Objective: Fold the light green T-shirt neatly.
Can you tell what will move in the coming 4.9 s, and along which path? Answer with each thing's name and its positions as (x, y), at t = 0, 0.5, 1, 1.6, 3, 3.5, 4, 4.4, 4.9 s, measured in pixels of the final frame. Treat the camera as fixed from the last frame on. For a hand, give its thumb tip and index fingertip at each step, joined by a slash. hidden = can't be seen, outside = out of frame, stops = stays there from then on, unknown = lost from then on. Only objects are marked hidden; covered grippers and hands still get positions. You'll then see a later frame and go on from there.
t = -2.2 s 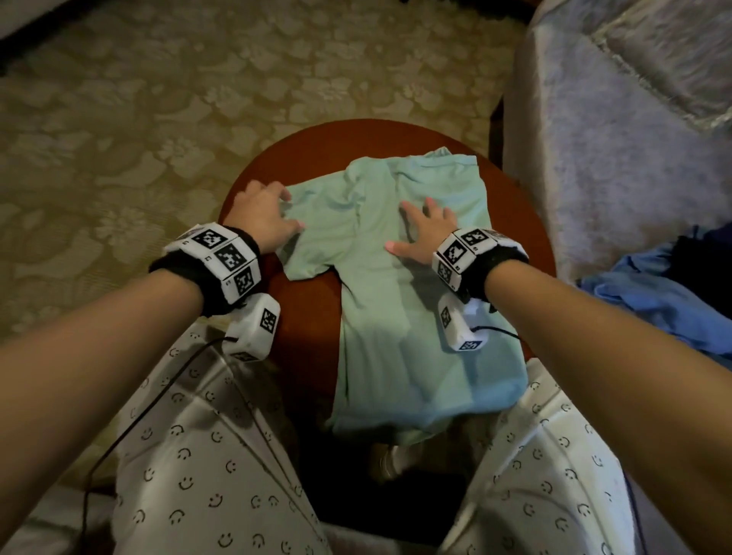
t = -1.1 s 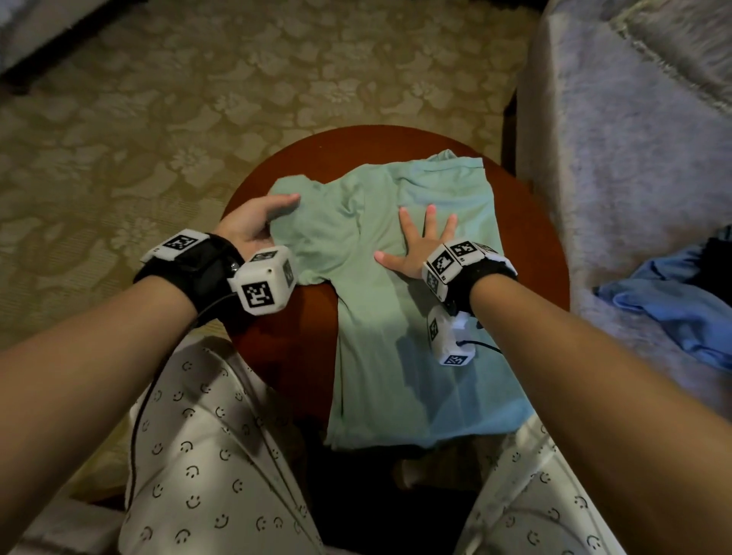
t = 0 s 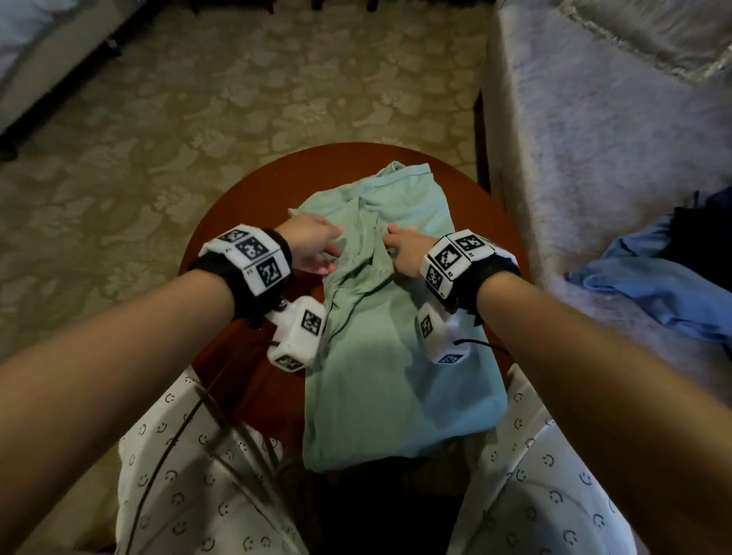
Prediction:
light green T-shirt: (389, 315) (385, 312) (369, 298) (371, 289) (374, 337) stops
left hand: (343, 225)/(338, 236) (349, 270)/(327, 232) (329, 228)/(315, 195) (312, 168)/(271, 148) (292, 300)/(290, 293) (302, 267)/(300, 259) (308, 221)/(295, 241) (292, 227)/(280, 244) (335, 272)/(328, 249)
right hand: (398, 256)/(377, 238) (392, 251)/(407, 209) (377, 221)/(395, 181) (405, 155)/(430, 156) (444, 260)/(438, 261) (444, 249)/(445, 243) (422, 210)/(445, 231) (446, 226)/(451, 228) (387, 247)/(402, 234)

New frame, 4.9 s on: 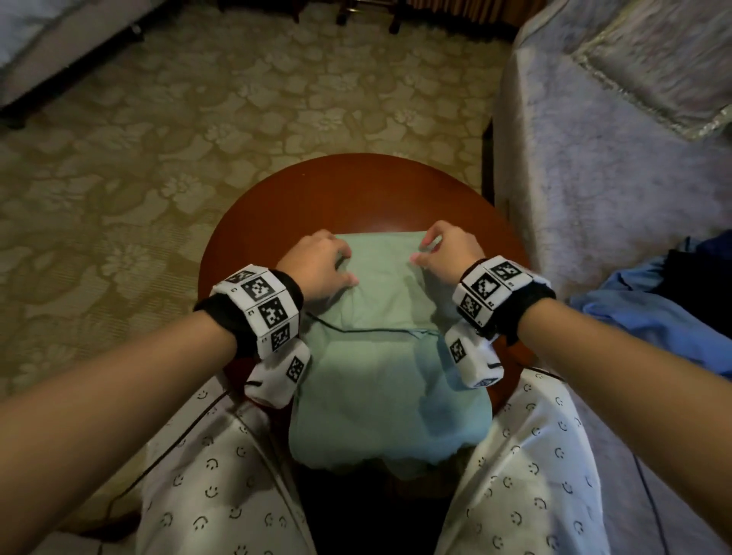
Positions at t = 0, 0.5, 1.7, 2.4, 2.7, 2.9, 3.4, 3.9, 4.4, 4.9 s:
light green T-shirt: (387, 343) (389, 333) (394, 309) (396, 299) (393, 303) (394, 322) (397, 336) (384, 327) (384, 306) (389, 283)
left hand: (359, 272)/(352, 250) (355, 285)/(356, 239) (349, 194)/(342, 164) (346, 164)/(352, 147) (326, 185)/(338, 165) (328, 232)/(340, 208) (328, 267)/(342, 263) (371, 277)/(355, 235) (361, 204)/(354, 188) (358, 198)/(351, 186)
right hand: (409, 255)/(423, 244) (392, 290)/(406, 252) (430, 202)/(436, 176) (443, 163)/(441, 153) (446, 171)/(447, 151) (449, 210)/(447, 198) (412, 273)/(431, 268) (393, 280)/(398, 241) (419, 205)/(417, 202) (427, 196)/(430, 183)

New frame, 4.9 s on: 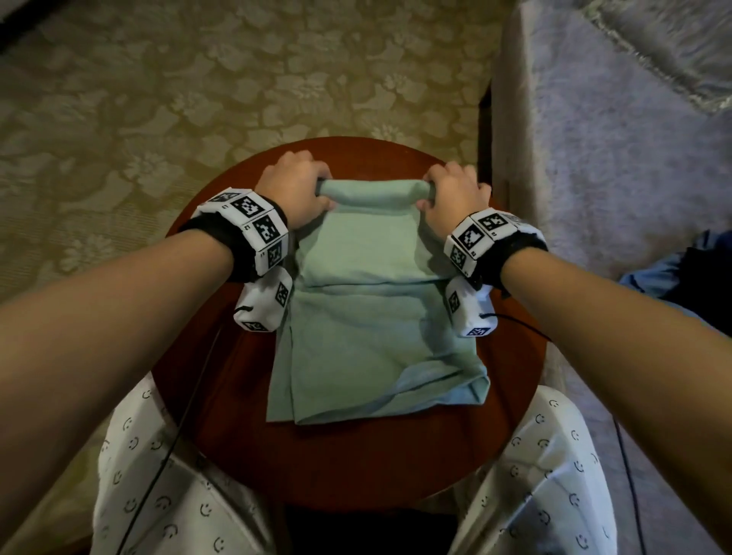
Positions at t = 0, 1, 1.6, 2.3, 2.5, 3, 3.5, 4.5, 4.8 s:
light green T-shirt: (375, 298) (389, 353) (390, 349) (391, 317) (422, 332) (421, 339) (456, 317) hidden outside
left hand: (337, 199)/(328, 183) (328, 381)/(333, 353) (379, 347)/(359, 287) (353, 288)/(341, 251) (327, 301)/(312, 285) (399, 301)/(386, 308) (453, 274)/(439, 280) unknown
right hand: (419, 195)/(422, 178) (466, 353)/(464, 338) (411, 339)/(424, 281) (412, 327)/(450, 306) (436, 332)/(472, 340) (459, 319)/(461, 333) (500, 308)/(482, 286) unknown

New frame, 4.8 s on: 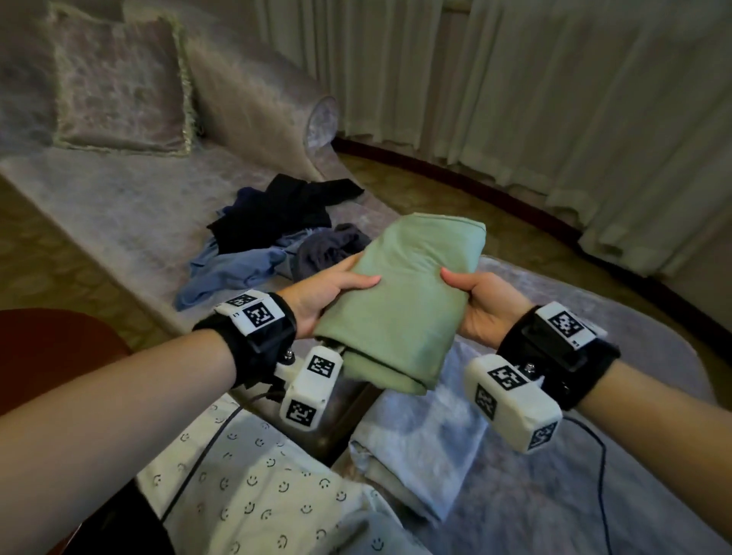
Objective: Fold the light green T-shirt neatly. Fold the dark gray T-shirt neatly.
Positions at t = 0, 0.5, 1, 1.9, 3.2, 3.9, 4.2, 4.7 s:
light green T-shirt: (405, 300) (432, 410) (428, 417) (428, 417) hidden hidden hidden hidden
dark gray printed T-shirt: (329, 249) (329, 249) (329, 249) (339, 273) outside outside outside outside
left hand: (380, 280)/(390, 259) (406, 392)/(395, 361) (363, 303)/(363, 303) (281, 302)/(286, 299) outside unknown
right hand: (437, 275)/(419, 273) (464, 395)/(451, 386) (447, 279)/(450, 285) (361, 263)/(364, 265) outside unknown

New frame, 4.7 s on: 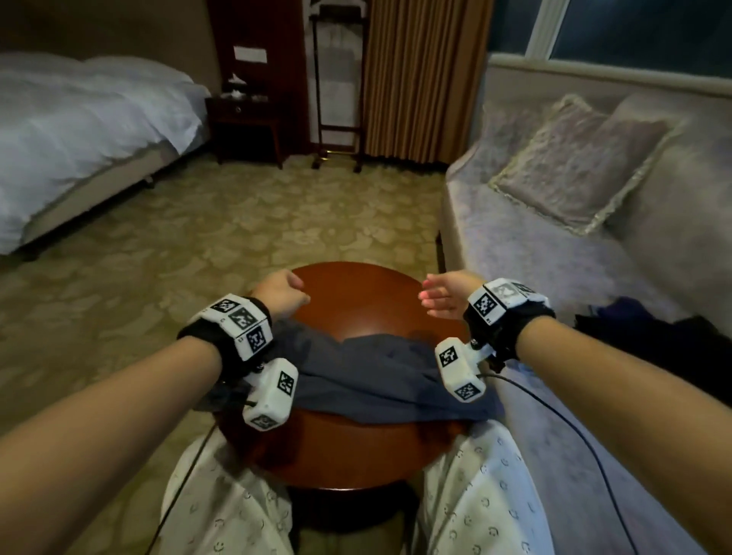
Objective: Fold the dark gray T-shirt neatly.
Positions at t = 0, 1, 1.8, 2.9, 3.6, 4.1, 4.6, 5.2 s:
dark gray printed T-shirt: (355, 380) (337, 358) (394, 323) (350, 330) (330, 295) (331, 228) (413, 171) (363, 353)
left hand: (309, 296)/(304, 287) (457, 365)/(458, 326) (383, 253)/(355, 261) (407, 62)/(396, 71) (290, 59)/(303, 34) outside unknown
right hand: (426, 281)/(423, 290) (479, 343)/(476, 340) (464, 251)/(493, 243) (402, 15)/(404, 19) (379, 221)/(379, 214) outside unknown

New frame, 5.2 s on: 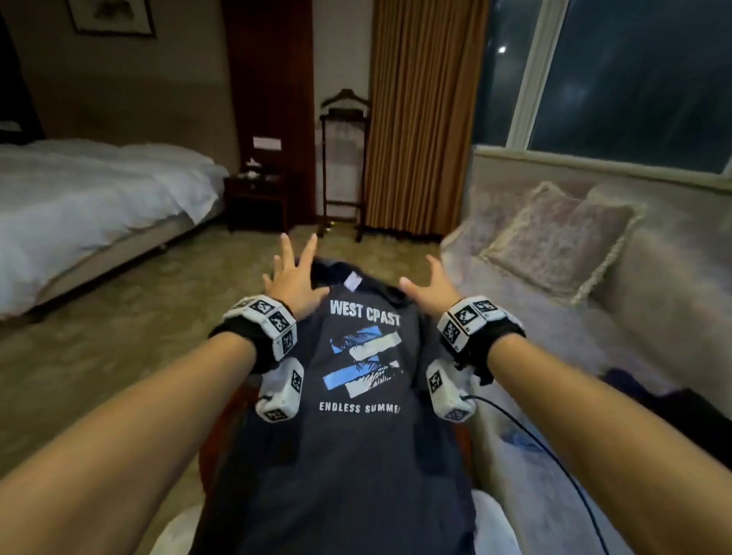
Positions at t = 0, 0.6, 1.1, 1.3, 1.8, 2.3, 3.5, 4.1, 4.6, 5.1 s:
dark gray printed T-shirt: (355, 423) (355, 463) (351, 460) (350, 466) (347, 458) (350, 460) (345, 471) (348, 476) (349, 479) (346, 467)
left hand: (327, 288)/(314, 238) (334, 431)/(327, 384) (292, 373)/(276, 362) (250, 368)/(246, 360) (278, 350)/(273, 343) (327, 425)/(326, 379) (292, 464)/(287, 425) (363, 458)/(360, 399) (378, 464)/(374, 400) (326, 399)/(316, 372)
right hand: (398, 281)/(426, 259) (372, 435)/(381, 387) (371, 427)/(381, 380) (371, 427)/(380, 380) (372, 427)/(381, 380) (371, 433)/(380, 386) (390, 464)/(406, 411) (438, 396)/(449, 414) (438, 378)/(435, 392) (420, 347)/(429, 349)

